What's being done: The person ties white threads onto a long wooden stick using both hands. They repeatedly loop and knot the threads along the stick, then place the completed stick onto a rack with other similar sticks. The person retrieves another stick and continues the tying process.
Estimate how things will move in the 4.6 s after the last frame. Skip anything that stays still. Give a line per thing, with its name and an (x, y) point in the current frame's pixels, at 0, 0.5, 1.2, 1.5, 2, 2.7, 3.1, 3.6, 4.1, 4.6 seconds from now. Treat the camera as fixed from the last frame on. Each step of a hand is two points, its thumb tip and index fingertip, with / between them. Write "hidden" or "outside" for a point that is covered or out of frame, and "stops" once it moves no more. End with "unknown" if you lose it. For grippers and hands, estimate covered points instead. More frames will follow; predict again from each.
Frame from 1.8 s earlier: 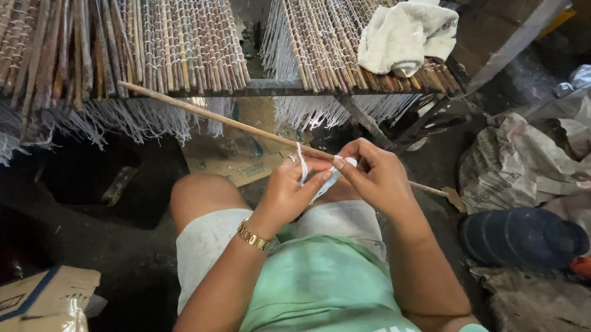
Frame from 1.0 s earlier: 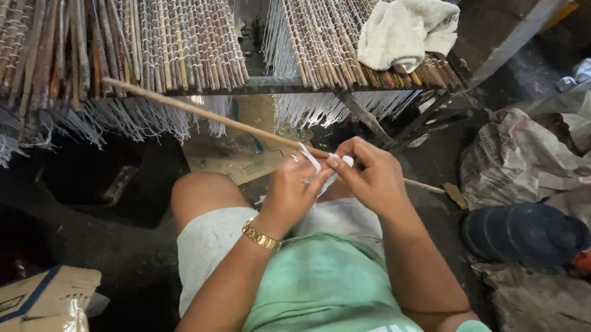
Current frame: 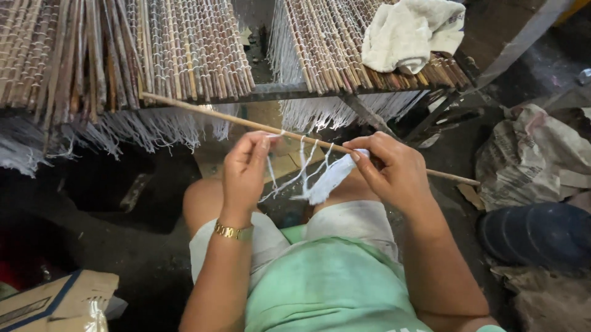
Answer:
long wooden stick: (309, 140) (291, 136) (327, 135) (360, 61) (270, 126) (240, 112) (239, 115) (241, 111) (230, 112) (229, 111)
bundle of white threads: (332, 178) (319, 183) (338, 169) (376, 142) (327, 173) (339, 172) (331, 177) (328, 180) (335, 169) (339, 169)
left hand: (268, 139)/(279, 143) (265, 133)/(275, 147) (208, 129)/(217, 125) (217, 168)/(231, 171) (284, 130)/(293, 129) (339, 163)/(336, 161) (324, 155)/(328, 155) (300, 140)/(307, 147) (344, 164)/(341, 156) (337, 164)/(334, 159)
right hand: (354, 154)/(349, 152) (332, 154)/(328, 150) (361, 144)/(359, 141) (415, 77)/(415, 74) (361, 155)/(357, 144) (351, 151)/(351, 149) (352, 152)/(349, 150) (352, 153)/(354, 148) (346, 151)/(357, 159) (342, 154)/(349, 154)

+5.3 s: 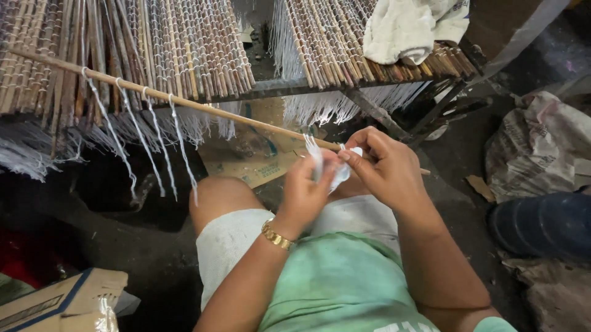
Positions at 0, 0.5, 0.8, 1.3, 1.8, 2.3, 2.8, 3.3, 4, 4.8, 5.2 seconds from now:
long wooden stick: (222, 113) (246, 115) (255, 120) (248, 116) (276, 120) (294, 30) (220, 115) (194, 97) (186, 103) stops
bundle of white threads: (342, 171) (328, 178) (337, 179) (336, 174) (330, 173) (388, 136) (332, 173) (341, 168) (338, 172) (336, 176) (340, 172)
left hand: (338, 165)/(339, 160) (310, 152)/(309, 144) (265, 132)/(275, 138) (278, 135)/(292, 148) (211, 128)/(218, 122) (224, 165)/(238, 164) (301, 129)/(315, 126) (352, 157)/(327, 161) (340, 163)/(318, 171) (325, 156)/(332, 148) (339, 159)/(344, 154)
right hand: (346, 152)/(350, 153) (348, 152)/(363, 155) (355, 149)/(367, 152) (350, 148)/(363, 150) (356, 142)/(362, 144) (414, 68)/(428, 70) (367, 146)/(361, 143) (357, 145)/(357, 143) (353, 146)/(348, 144) (354, 150)/(356, 147) (347, 155)/(357, 150)

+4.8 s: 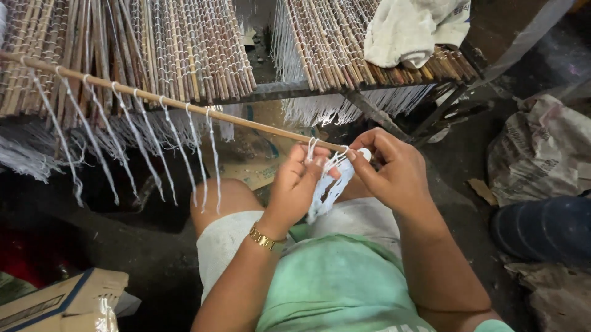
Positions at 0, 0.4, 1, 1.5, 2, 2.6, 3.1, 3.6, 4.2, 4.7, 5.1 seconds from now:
long wooden stick: (189, 107) (189, 105) (186, 109) (191, 113) (174, 101) (208, 85) (211, 80) (170, 109) (180, 119) (183, 136) (225, 132)
bundle of white threads: (334, 180) (338, 175) (332, 179) (336, 179) (325, 182) (338, 166) (351, 157) (331, 182) (332, 176) (354, 212) (353, 214)
left hand: (323, 159)/(330, 152) (336, 163)/(342, 158) (318, 151)/(326, 151) (280, 140)/(292, 146) (252, 134)/(266, 147) (227, 144)/(248, 162) (333, 141)/(341, 129) (331, 155)/(334, 151) (323, 147)/(330, 141) (285, 143)/(295, 139) (336, 162)/(343, 160)
right hand: (352, 154)/(354, 151) (345, 159)/(355, 154) (349, 149)/(355, 149) (363, 157)/(361, 151) (343, 154)/(348, 150) (374, 115)/(378, 115) (373, 128)/(368, 123) (358, 149)/(352, 135) (355, 158)/(349, 151) (396, 215)/(400, 215) (365, 171)/(351, 163)

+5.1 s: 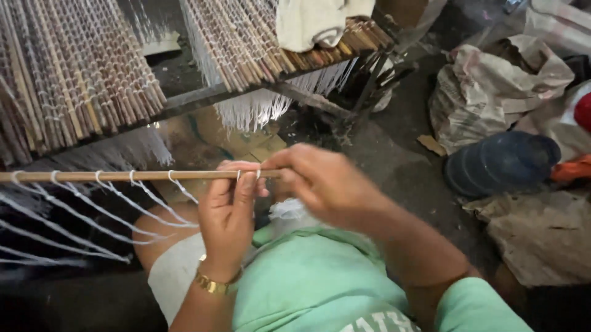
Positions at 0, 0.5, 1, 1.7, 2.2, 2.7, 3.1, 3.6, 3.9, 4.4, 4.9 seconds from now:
long wooden stick: (102, 175) (97, 154) (87, 151) outside outside outside outside outside outside (143, 33) (124, 45)
left hand: (247, 173)/(257, 168) (275, 179)/(280, 176) (243, 167)/(256, 180) (227, 172)/(239, 190) (250, 83)/(246, 25) (249, 116)/(249, 91) (241, 189)/(245, 185) (244, 194)/(248, 193) (247, 195)/(250, 194) (241, 193)/(246, 191) (231, 190)/(236, 192)
right hand: (281, 174)/(267, 168) (287, 171)/(282, 150) (290, 166)/(269, 156) (327, 54)/outside (329, 49)/(292, 7) outside outside outside (223, 61)/(206, 28) (197, 92)/(176, 74) (138, 79)/(141, 74)

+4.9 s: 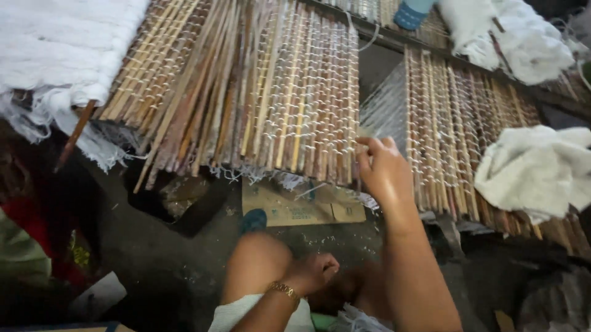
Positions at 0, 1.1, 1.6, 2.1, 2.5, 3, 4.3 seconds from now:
long wooden stick: (355, 101) (364, 123) stops
bundle of white threads: (362, 322) (362, 322) outside (342, 259) (328, 258) (322, 247) (421, 331)
long wooden stick: hidden hidden hidden (462, 299) (461, 309) (443, 310) (385, 283)
left hand: (335, 268)/(336, 272) (336, 260)/(333, 261) outside (368, 245)/(374, 229) (352, 258)/(365, 239) (370, 276)/(366, 249) outside
right hand: (360, 150)/(359, 142) (421, 232)/(412, 212) outside outside outside outside outside

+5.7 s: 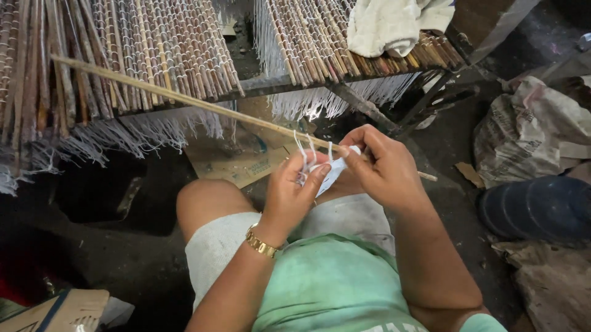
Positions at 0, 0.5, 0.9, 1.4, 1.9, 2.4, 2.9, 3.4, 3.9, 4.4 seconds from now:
bundle of white threads: (332, 172) (331, 176) (319, 181) (314, 174) (358, 158) (378, 147) (339, 167) (341, 172) (336, 186) (337, 180)
long wooden stick: (246, 118) (259, 128) (261, 127) (282, 129) (329, 118) (329, 78) (191, 116) (177, 107) stops
left hand: (329, 168)/(326, 161) (296, 151)/(292, 149) (282, 139)/(276, 141) (189, 133)/(201, 124) (182, 125)/(192, 118) (270, 148)/(272, 150) (338, 162)/(336, 144) (336, 164)/(340, 160) (340, 165)/(342, 166) (325, 159)/(326, 160)
right hand: (347, 154)/(344, 150) (339, 151)/(344, 150) (345, 149)/(333, 144) (345, 150)/(342, 140) (377, 130)/(375, 125) (403, 96)/(398, 91) (367, 143)/(350, 140) (353, 157)/(354, 152) (358, 151)/(350, 155) (352, 158)/(352, 151)

